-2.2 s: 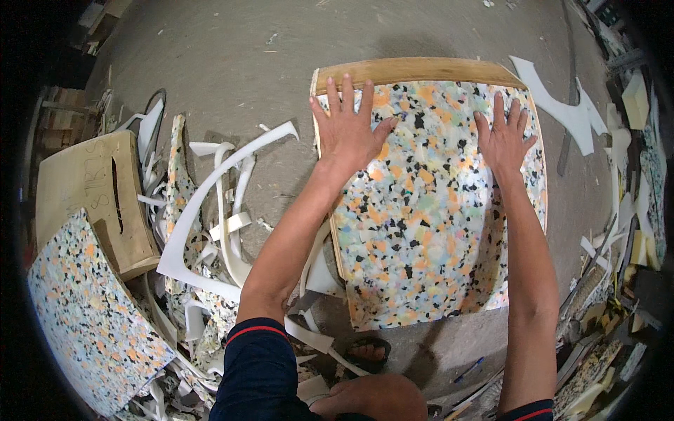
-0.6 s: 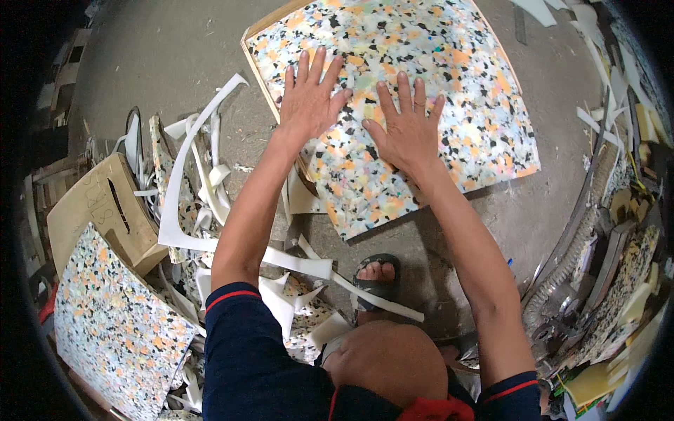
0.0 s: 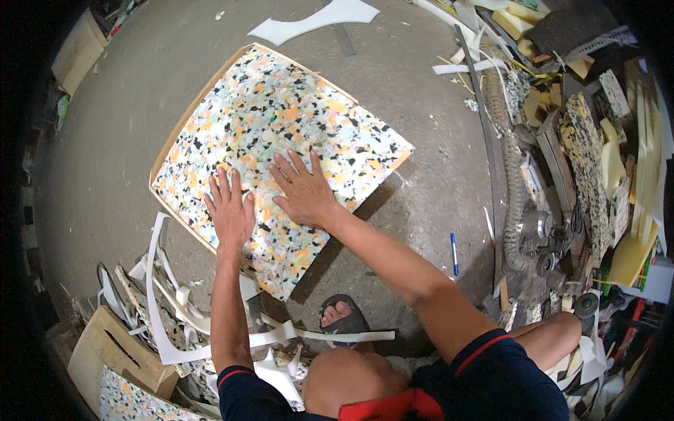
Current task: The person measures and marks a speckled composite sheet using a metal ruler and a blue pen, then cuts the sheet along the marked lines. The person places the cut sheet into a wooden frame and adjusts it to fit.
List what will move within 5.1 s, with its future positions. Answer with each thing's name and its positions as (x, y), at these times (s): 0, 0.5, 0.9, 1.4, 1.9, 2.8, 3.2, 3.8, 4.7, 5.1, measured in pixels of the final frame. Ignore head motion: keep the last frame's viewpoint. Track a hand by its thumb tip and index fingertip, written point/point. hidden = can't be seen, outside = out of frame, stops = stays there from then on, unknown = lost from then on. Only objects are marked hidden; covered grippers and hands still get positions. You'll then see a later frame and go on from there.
speckled foam sheet: (276, 163) (281, 162) (273, 160) (254, 192) (162, 81) (109, 8) hidden hidden hidden hidden
wooden frame: (195, 108) (195, 108) (199, 105) (178, 125) (223, 184) (196, 131) (200, 143) (195, 151) (183, 162) (188, 148)
left hand: (248, 195)/(233, 173) (218, 268)/(209, 255) (211, 267)/(225, 254) (182, 299)/(201, 289) (95, 368)/(93, 330) (56, 309)/(52, 271) unknown
right hand: (276, 198)/(273, 166) (437, 183)/(436, 182) (349, 87)/(354, 94) (347, 103)/(354, 124) outside unknown

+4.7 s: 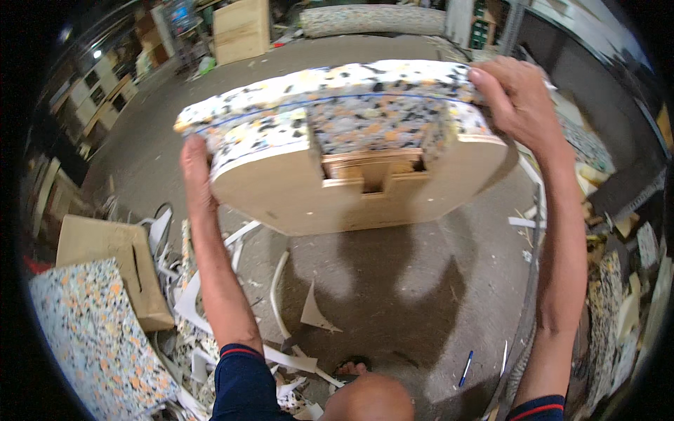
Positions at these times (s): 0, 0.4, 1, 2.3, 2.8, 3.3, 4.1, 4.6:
speckled foam sheet: (353, 100) (378, 92) (316, 96) hidden (602, 252) (527, 256) (434, 254) (429, 260)
wooden frame: (363, 189) (371, 184) (356, 187) (364, 163) (392, 175) (369, 249) (475, 219) (475, 219)
long knife with wooden handle: (501, 368) (501, 368) (501, 368) (501, 368) (501, 368) (501, 368) (511, 356) (509, 362)
left hand: (194, 134)/(210, 122) (203, 126)/(217, 115) (179, 134)/(201, 123) (264, 172)/(255, 157) (343, 153)/(310, 164) (392, 310)/(404, 317) (377, 262)/(350, 261) (385, 284)/(363, 278)
right hand: (473, 73)/(476, 75) (485, 71)/(498, 83) (447, 82)/(462, 56) unknown

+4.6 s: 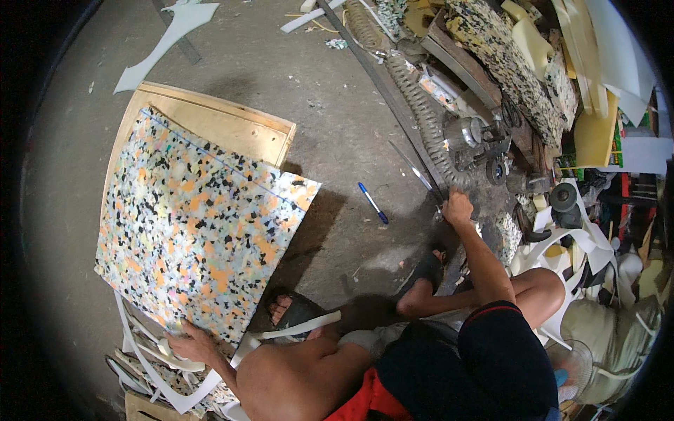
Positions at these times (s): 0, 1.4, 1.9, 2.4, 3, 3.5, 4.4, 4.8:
speckled foam sheet: (195, 226) (161, 238) (159, 227) (162, 226) (165, 225) (168, 227) (173, 231) (174, 228)
long knife with wooden handle: (428, 186) (225, 141) (210, 146) (208, 148) (187, 135) (183, 133) (206, 150) (224, 157)
left hand: (180, 318)/(167, 330) (141, 142)/(134, 131) (143, 138)/(135, 126) unknown
right hand: (442, 205)/(450, 193) (206, 194)/(199, 158) (201, 178)/(184, 150) (201, 184)/(185, 158) (187, 169)/(173, 146) (184, 163)/(169, 142) (202, 181)/(187, 159) (220, 190)/(204, 164)

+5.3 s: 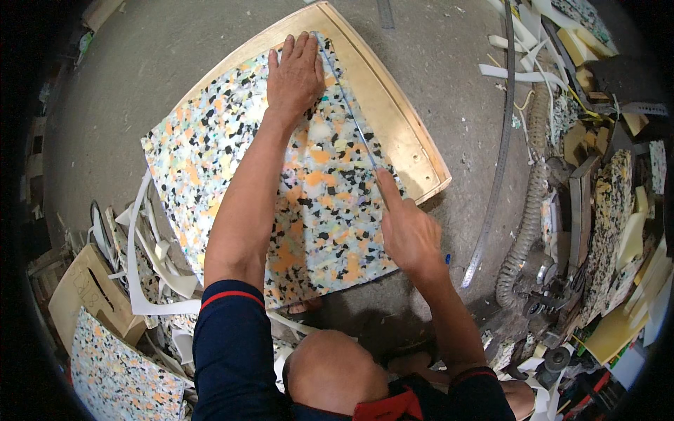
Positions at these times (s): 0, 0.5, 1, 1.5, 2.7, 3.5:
speckled foam sheet: (282, 174) (282, 177) (291, 178) (296, 182) (294, 184) (290, 231)
long knife with wooden handle: (366, 147) (377, 174) (390, 194) (395, 203) (407, 244) (407, 263)
left hand: (316, 57)/(311, 35) (317, 57)/(312, 35) (322, 56)/(318, 35) (326, 57)/(322, 36) (315, 56)/(296, 36) (383, 245)/(373, 211)
right hand: (389, 209)/(388, 169) (398, 231)/(398, 191) (408, 252)/(409, 213) (413, 263)/(411, 223) (418, 299)/(422, 267) (416, 312)/(424, 283)

